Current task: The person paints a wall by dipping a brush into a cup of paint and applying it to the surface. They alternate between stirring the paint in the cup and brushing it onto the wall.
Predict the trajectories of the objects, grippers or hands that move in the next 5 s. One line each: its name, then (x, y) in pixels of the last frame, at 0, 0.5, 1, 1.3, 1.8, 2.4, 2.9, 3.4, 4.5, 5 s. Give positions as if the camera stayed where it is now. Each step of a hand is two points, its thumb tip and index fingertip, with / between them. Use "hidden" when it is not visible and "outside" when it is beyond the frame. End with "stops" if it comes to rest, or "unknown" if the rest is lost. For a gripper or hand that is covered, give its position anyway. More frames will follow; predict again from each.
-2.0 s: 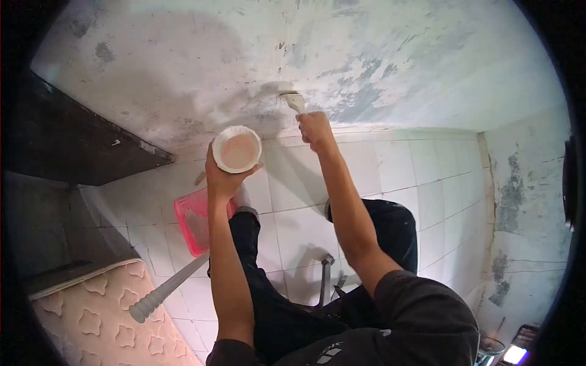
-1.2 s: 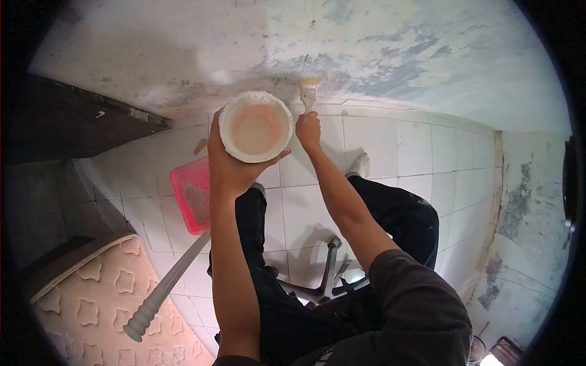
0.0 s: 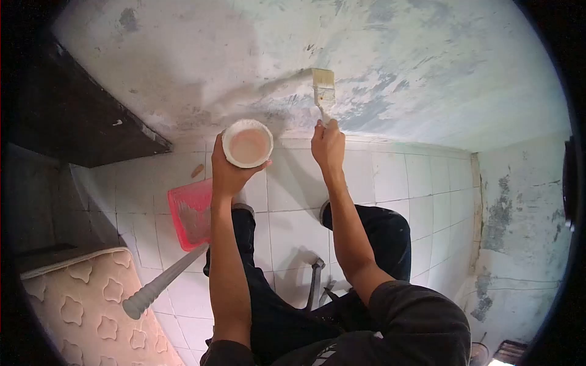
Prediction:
white paint cup: (247, 144) (250, 144) (251, 143) (250, 145) (249, 144) (267, 157) (307, 185) (347, 212) (347, 213) (343, 207)
white paintbrush: (324, 96) (298, 126) (299, 135) (314, 100) (317, 90) (330, 148) (347, 204) (367, 220) (356, 215) (364, 214)
left hand: (269, 162)/(241, 132) (271, 161)/(243, 129) (271, 162)/(244, 129) (270, 163)/(241, 129) (271, 163)/(243, 131) (285, 179)/(265, 141) (324, 206)/(313, 168) (353, 230)/(352, 195) (354, 237)/(357, 196) (354, 232)/(352, 192)
right hand: (318, 123)/(324, 131) (297, 142)/(300, 144) (302, 148)/(304, 148) (315, 116)/(322, 122) (311, 115)/(321, 119) (341, 173)/(337, 182) (368, 224)/(360, 235) (383, 229)/(388, 233) (370, 220)/(377, 223) (382, 224)/(385, 240)

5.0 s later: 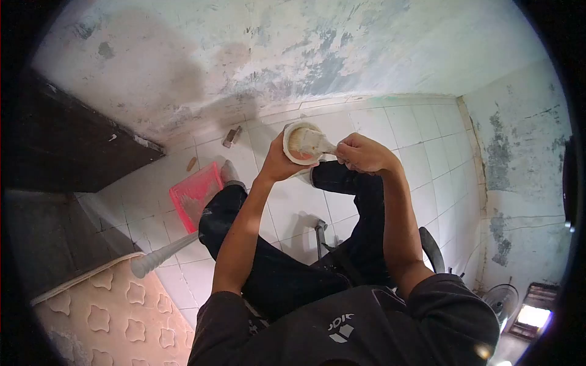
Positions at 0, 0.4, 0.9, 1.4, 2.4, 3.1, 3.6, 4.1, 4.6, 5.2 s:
white paint cup: (301, 144) (298, 140) (290, 137) (289, 139) (277, 132) (211, 116) (208, 118) stops
white paintbrush: (319, 144) (313, 143) (307, 143) (298, 141) (302, 131) (273, 115) (266, 112) (269, 92) (264, 116) (259, 105)
left hand: (318, 164)/(307, 130) (316, 161)/(302, 127) (305, 157)/(291, 125) (307, 163)/(292, 125) (294, 148)/(277, 122) (233, 120)/(205, 109) (230, 125)/(204, 114) (232, 124)/(207, 112) (234, 125)/(208, 114) (231, 127)/(204, 115)
right hand: (338, 149)/(347, 164) (327, 148)/(335, 165) (329, 158)/(334, 155) (322, 152)/(318, 140) (331, 141)/(330, 155) (279, 122)/(278, 129) (269, 119)/(267, 125) (275, 105)/(274, 114) (265, 125)/(264, 132) (259, 114)/(259, 123)

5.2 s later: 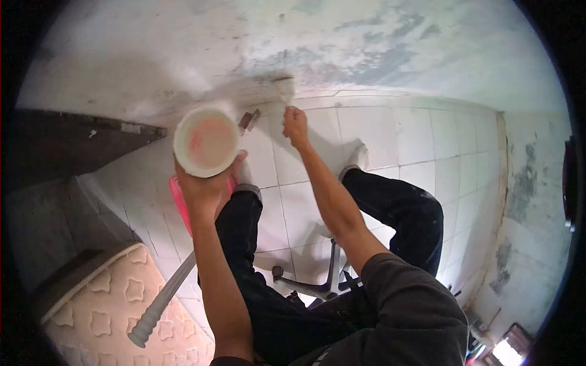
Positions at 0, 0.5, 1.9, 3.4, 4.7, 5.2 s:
white paint cup: (207, 142) (199, 147) (192, 145) (188, 148) (253, 161) (267, 175)
white paintbrush: (287, 93) (280, 79) (294, 33) hidden (311, 182) (277, 186)
left hand: (242, 155)/(198, 130) (234, 158)/(193, 130) (232, 156)/(190, 127) (225, 157)/(181, 133) (296, 186)/(251, 135) (309, 207)/(271, 148)
right hand: (286, 106)/(284, 117) (280, 101)/(273, 114) (293, 70)/(284, 95) outside (351, 191)/(375, 185) (300, 192)/(329, 172)

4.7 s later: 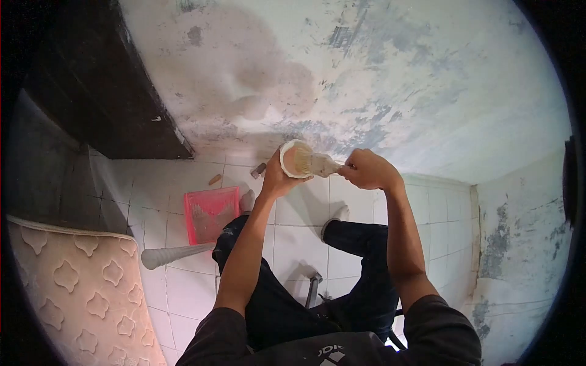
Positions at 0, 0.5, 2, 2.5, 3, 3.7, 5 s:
white paint cup: (295, 159) (302, 165) (306, 170) (308, 172) (309, 172) (309, 170) (299, 158)
white paintbrush: (323, 166) (307, 167) (320, 171) (328, 174) (318, 175) (323, 179) (336, 169)
left hand: (312, 177)/(298, 147) (318, 185)/(306, 153) (319, 192)/(312, 156) (319, 194)/(313, 158) (322, 195)/(315, 159) (321, 192)/(312, 159) (314, 179)/(300, 147)
right hand: (340, 167)/(350, 173) (319, 168)/(330, 167) (334, 175)/(346, 178) (343, 182)/(348, 178) (330, 184)/(341, 188) (340, 190)/(350, 189) (350, 185)/(349, 197)

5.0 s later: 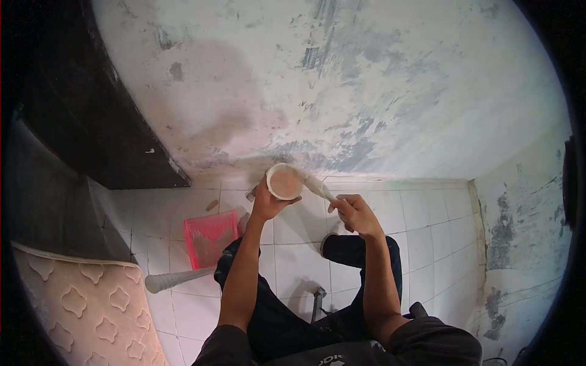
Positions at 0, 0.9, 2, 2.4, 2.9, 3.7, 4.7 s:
white paint cup: (285, 181) (270, 177) (267, 177) (266, 177) stops
white paintbrush: (320, 188) (305, 102) (312, 89) (317, 77) (296, 153) (312, 101) (314, 106)
left hand: (300, 199)/(285, 170) (288, 190)/(268, 166) (286, 190)/(265, 167) (284, 190)/(264, 167) unknown
right hand: (334, 203)/(335, 214) (301, 116)/(296, 127) (312, 102)/(309, 117) (319, 92)/(314, 107) (295, 159)/(293, 168) (309, 123)/(313, 127) (317, 124)/(322, 129)

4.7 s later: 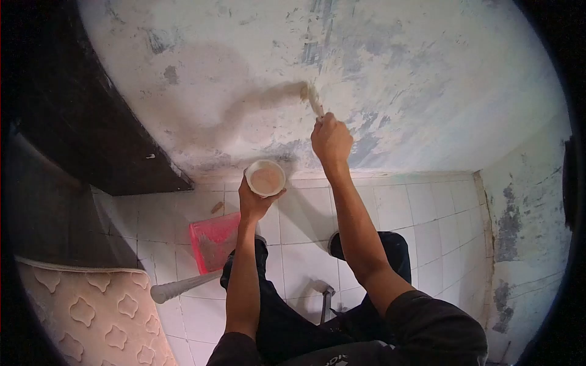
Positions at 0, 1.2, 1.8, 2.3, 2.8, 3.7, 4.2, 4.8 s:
white paintbrush: (316, 103) (309, 122) (348, 0) (304, 119) (296, 172) (308, 118) (291, 165) (307, 108)
right hand: (320, 122)/(325, 126) (319, 139)/(321, 139) (366, 37)/(365, 26) (305, 132)/(306, 133) (304, 181)/(302, 188) (315, 135)/(308, 146) (293, 172)/(292, 178) (310, 121)/(308, 133)

